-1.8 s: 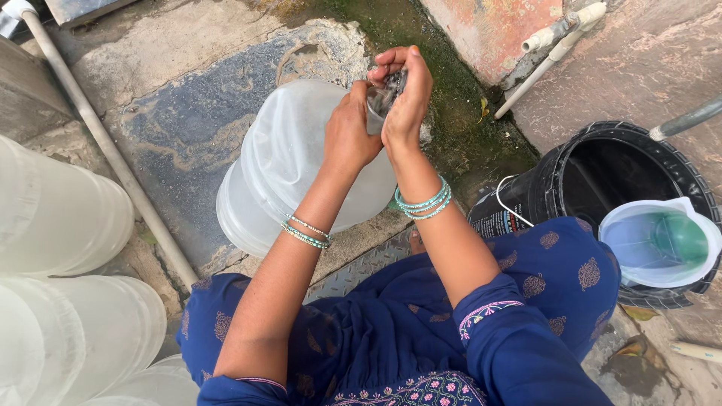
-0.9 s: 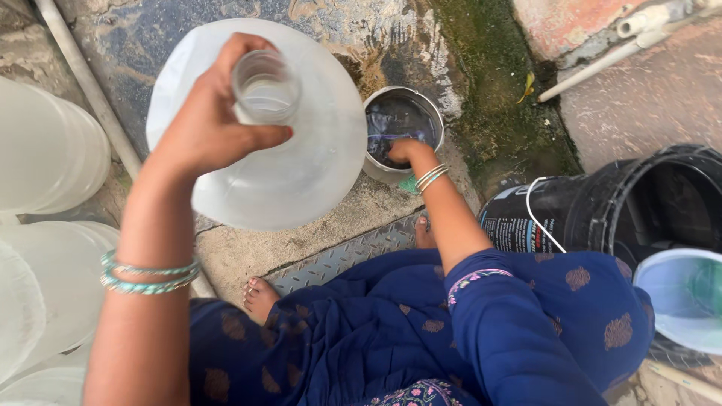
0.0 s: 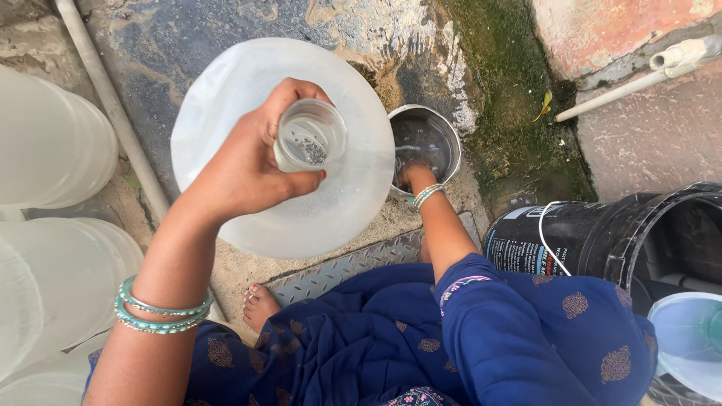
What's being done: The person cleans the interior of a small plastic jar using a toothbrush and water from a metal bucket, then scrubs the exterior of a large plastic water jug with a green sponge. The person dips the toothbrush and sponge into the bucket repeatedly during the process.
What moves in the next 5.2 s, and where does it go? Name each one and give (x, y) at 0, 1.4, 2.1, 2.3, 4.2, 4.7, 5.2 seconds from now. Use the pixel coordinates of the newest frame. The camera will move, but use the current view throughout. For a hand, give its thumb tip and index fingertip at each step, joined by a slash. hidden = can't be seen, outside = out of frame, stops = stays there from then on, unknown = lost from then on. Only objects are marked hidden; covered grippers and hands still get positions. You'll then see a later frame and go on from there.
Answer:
large translucent plastic water jug: (284, 147) (304, 149) (306, 152) (307, 156) hidden hidden (243, 154)
purple and teal toothbrush: (404, 154) (404, 154) (404, 154) (404, 154) (404, 154) (389, 151) (411, 112)
handful of small dark pebbles: hidden (466, 115) (456, 79) (473, 72) hidden hidden hidden
left hand: (320, 177)/(323, 112) (396, 142)/(398, 73) (429, 132)/(422, 76) (421, 135)/(423, 76) unknown
right hand: (381, 177)/(393, 157) (495, 82)/(486, 78) (509, 31)/(473, 36) (525, 21)/(485, 33) (382, 242)/(389, 239) (393, 159)/(391, 147) (399, 106)/(410, 92)

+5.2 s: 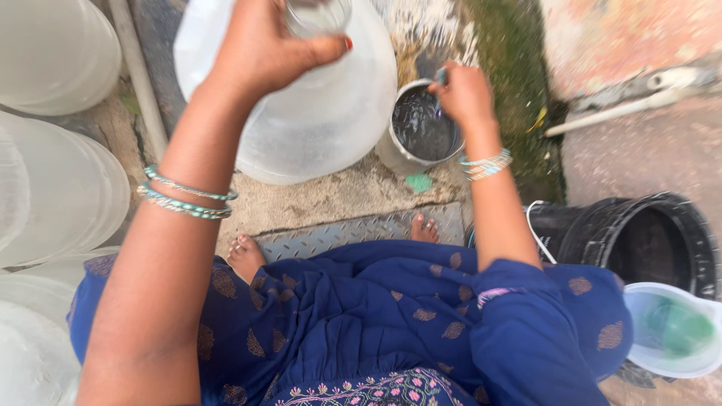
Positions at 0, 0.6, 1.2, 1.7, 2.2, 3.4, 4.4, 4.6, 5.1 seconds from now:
large translucent plastic water jug: (291, 81) (328, 116) (333, 131) (329, 140) (330, 129) (329, 117) (332, 128) stops
purple and teal toothbrush: (440, 88) outside (377, 70) (369, 102) (375, 86) (375, 51) (367, 79) (423, 96) (419, 91)
left hand: (347, 50)/outside (382, 123)/(394, 61) (377, 162)/(392, 88) (388, 171)/(407, 85) (394, 157)/(415, 68) (370, 135)/(380, 67) (366, 158)/(385, 83) (361, 160)/(381, 101) (354, 159)/(380, 101)
right hand: (426, 83)/(438, 72) (548, 8)/outside (373, 77)/(383, 69) (375, 80)/(379, 90) (405, 43)/(395, 53) (445, 34)/(426, 49) (402, 52)/(398, 63) (493, 103)/(470, 104) (496, 97)/(474, 98)

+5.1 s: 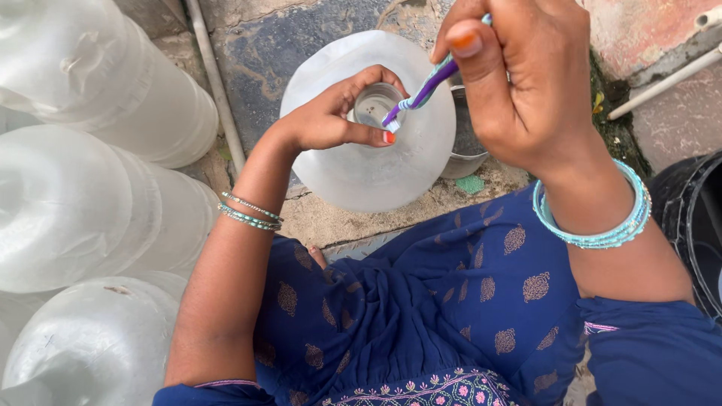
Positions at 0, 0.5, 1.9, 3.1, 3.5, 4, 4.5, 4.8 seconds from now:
purple and teal toothbrush: (434, 79) (418, 91) (395, 114) (405, 108) (401, 106) (399, 108) (398, 106) (467, 108)
left hand: (386, 146)/(403, 96) (381, 154)/(403, 86) (406, 148)/(428, 91) (412, 161)/(431, 72) (419, 149)/(429, 80) (419, 151)/(433, 75) (414, 147)/(424, 69) (413, 148)/(426, 94)
right hand: (451, 42)/(443, 52) (415, 50)/(422, 53) (398, 81)/(412, 88) (404, 90)/(412, 86) (401, 78)/(408, 87) (395, 75)/(407, 86) (390, 82)/(403, 90) (488, 99)/(473, 103)

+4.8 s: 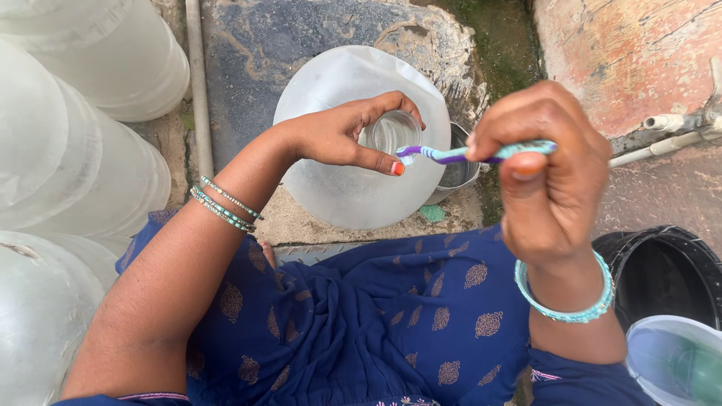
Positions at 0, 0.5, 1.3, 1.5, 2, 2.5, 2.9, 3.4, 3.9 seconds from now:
large translucent plastic water jug: (362, 139) (365, 140) (353, 128) (351, 126) (349, 130) (360, 142) stops
purple and teal toothbrush: (474, 153) (487, 163) (442, 134) (467, 54) (385, 98) (389, 131) (386, 131) (379, 132) (372, 127)
left hand: (396, 176)/(418, 126) (399, 181)/(423, 132) (385, 152)/(406, 108) (380, 150)/(399, 104) (392, 157)/(419, 82) (394, 182)/(412, 138) (387, 175)/(413, 124) (383, 175)/(409, 128) (381, 173)/(400, 141)
right hand: (503, 151)/(475, 149) (511, 157)/(487, 158) (484, 98)/(465, 113) (492, 42)/(467, 58) (404, 70)/(401, 74) (382, 131)/(396, 123) (381, 110)/(392, 114) (373, 114)/(386, 119) (365, 129)/(381, 130)

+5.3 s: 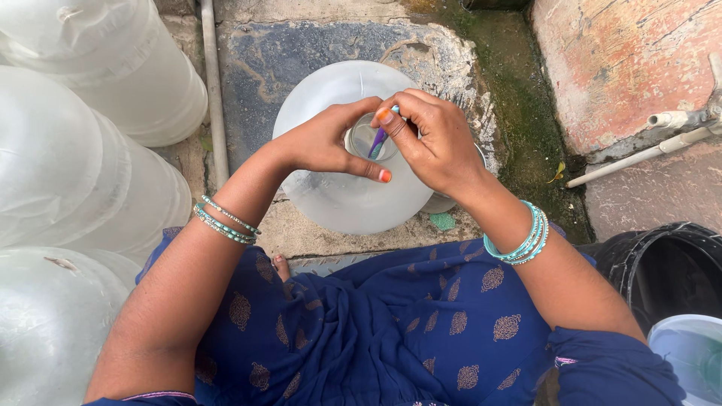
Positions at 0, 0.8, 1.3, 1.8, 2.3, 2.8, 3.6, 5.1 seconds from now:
purple and teal toothbrush: (380, 136) (448, 134) (445, 123) (424, 126) (378, 130) (374, 131) (368, 134) (398, 136)
left hand: (382, 180)/(394, 118) (400, 177)/(408, 122) (404, 175)/(409, 115) (398, 172)/(404, 117) (352, 298)/(357, 206) outside/(280, 369) (341, 162)/(354, 104) (387, 184)/(405, 124)
right hand: (379, 111)/(380, 120) (480, 108)/(461, 124) (507, 89)/(474, 103) (444, 92)/(428, 107) (367, 134)/(378, 128) unknown

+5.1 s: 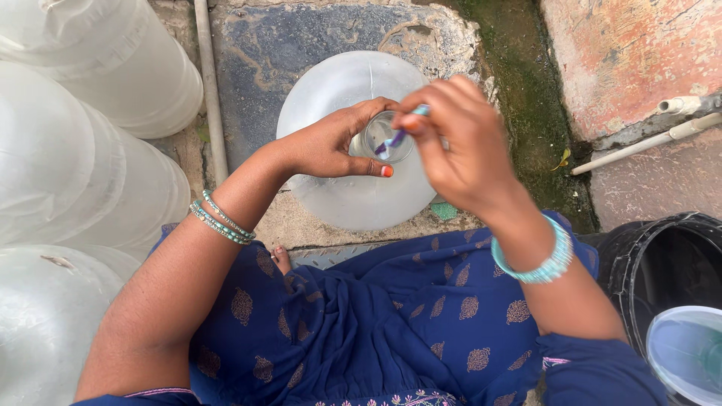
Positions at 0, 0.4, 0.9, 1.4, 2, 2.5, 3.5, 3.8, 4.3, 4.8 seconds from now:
purple and teal toothbrush: (400, 133) (444, 153) (443, 160) (458, 167) (418, 164) (431, 154) (430, 171) (387, 145) stops
left hand: (388, 180)/(407, 117) (386, 181)/(405, 119) (390, 182)/(411, 119) (390, 187)/(413, 127) (378, 190)/(406, 133) (386, 189)/(413, 127) (372, 186)/(397, 130) (377, 184)/(404, 125) (397, 179)/(408, 121) (389, 176)/(399, 117)
right hand: (405, 118)/(407, 126) (453, 145)/(446, 154) (440, 149)/(441, 153) (475, 161)/(463, 164) (419, 162)/(422, 165) (436, 148)/(433, 156) (429, 176)/(435, 173) (381, 141)/(395, 142) (377, 141)/(396, 141) (381, 135)/(387, 138)

